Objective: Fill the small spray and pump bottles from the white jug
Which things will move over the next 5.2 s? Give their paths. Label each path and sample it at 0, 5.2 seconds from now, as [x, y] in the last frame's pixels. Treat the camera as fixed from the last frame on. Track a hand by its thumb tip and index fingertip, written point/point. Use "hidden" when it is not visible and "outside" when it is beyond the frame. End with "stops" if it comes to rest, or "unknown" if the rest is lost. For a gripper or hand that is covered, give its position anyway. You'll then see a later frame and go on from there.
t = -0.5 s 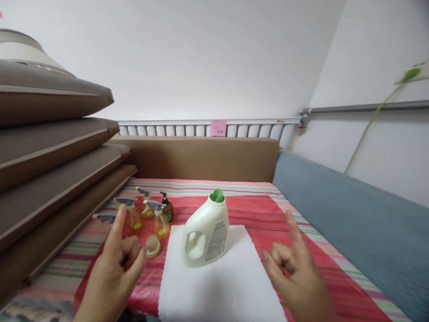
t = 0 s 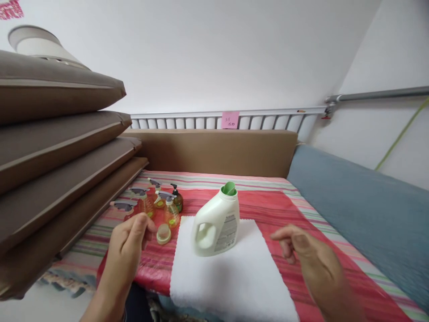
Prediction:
ribbed yellow spray bottle body: [172, 215] [215, 319]
gray and pale green trigger spray head with tube: [167, 197] [217, 271]
left hand: [148, 212]/[155, 227] [228, 298]/[224, 276]
right hand: [288, 227]/[270, 235] [250, 288]/[232, 281]

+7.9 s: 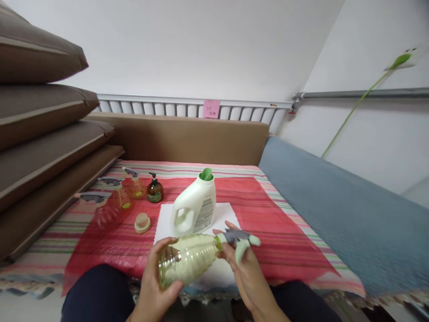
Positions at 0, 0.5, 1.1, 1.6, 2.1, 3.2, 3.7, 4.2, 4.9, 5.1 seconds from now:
ribbed yellow spray bottle body: [188, 259] [188, 262] [112, 249] [104, 268] [116, 273] [107, 262] [107, 261] [107, 259] [115, 257] [115, 258]
gray and pale green trigger spray head with tube: [239, 239] [290, 237] [227, 232] [225, 233] [226, 232] [149, 225] [153, 222] stops
left hand: [181, 270]/[169, 240] [169, 246]/[187, 263] [79, 266]/[106, 241] [67, 286]/[100, 255] [86, 292]/[124, 253] [88, 272]/[103, 254] unknown
right hand: [225, 240]/[228, 223] [271, 230]/[271, 212] [227, 235]/[230, 230] [225, 236]/[231, 233] [226, 237]/[235, 233] [152, 229]/[157, 223] unknown

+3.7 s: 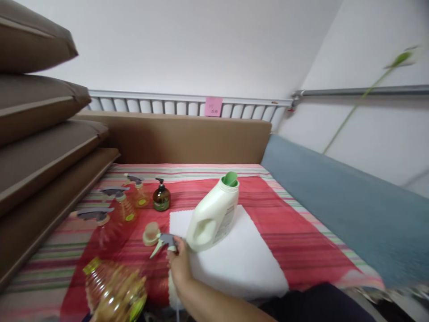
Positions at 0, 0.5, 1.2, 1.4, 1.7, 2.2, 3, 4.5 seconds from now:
white detergent jug with green spout: [215, 213] [215, 213] [215, 213] [217, 212] [222, 214] [251, 233] [287, 249] [275, 233]
ribbed yellow spray bottle body: [117, 294] [117, 293] [126, 288] [127, 290] [127, 286] [198, 239] [201, 244] [202, 245]

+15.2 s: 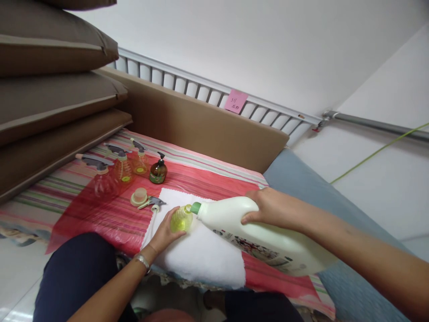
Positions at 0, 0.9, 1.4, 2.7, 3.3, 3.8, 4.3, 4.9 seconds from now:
white detergent jug with green spout: [255, 233] [250, 243] [256, 222] [215, 197] stops
ribbed yellow spray bottle body: [180, 220] [180, 218] [174, 213] [121, 221] [114, 226] [113, 227] [135, 226] [172, 236]
gray and pale green trigger spray head with tube: [155, 201] [155, 201] [155, 201] [155, 201] [152, 201] [152, 200] [211, 172] [203, 222]
left hand: [185, 231]/[179, 208] [185, 228]/[179, 206] [179, 226]/[169, 203] [125, 232]/[113, 211] [117, 237]/[104, 213] [117, 238]/[104, 215] [140, 242]/[131, 213] [177, 253]/[168, 218]
right hand: [242, 219]/[249, 209] [241, 230]/[244, 221] [259, 217]/[263, 221] [204, 218]/[202, 213] [153, 202]/[162, 198] [155, 197]/[160, 197] [203, 179]/[212, 166] [198, 219]/[200, 209]

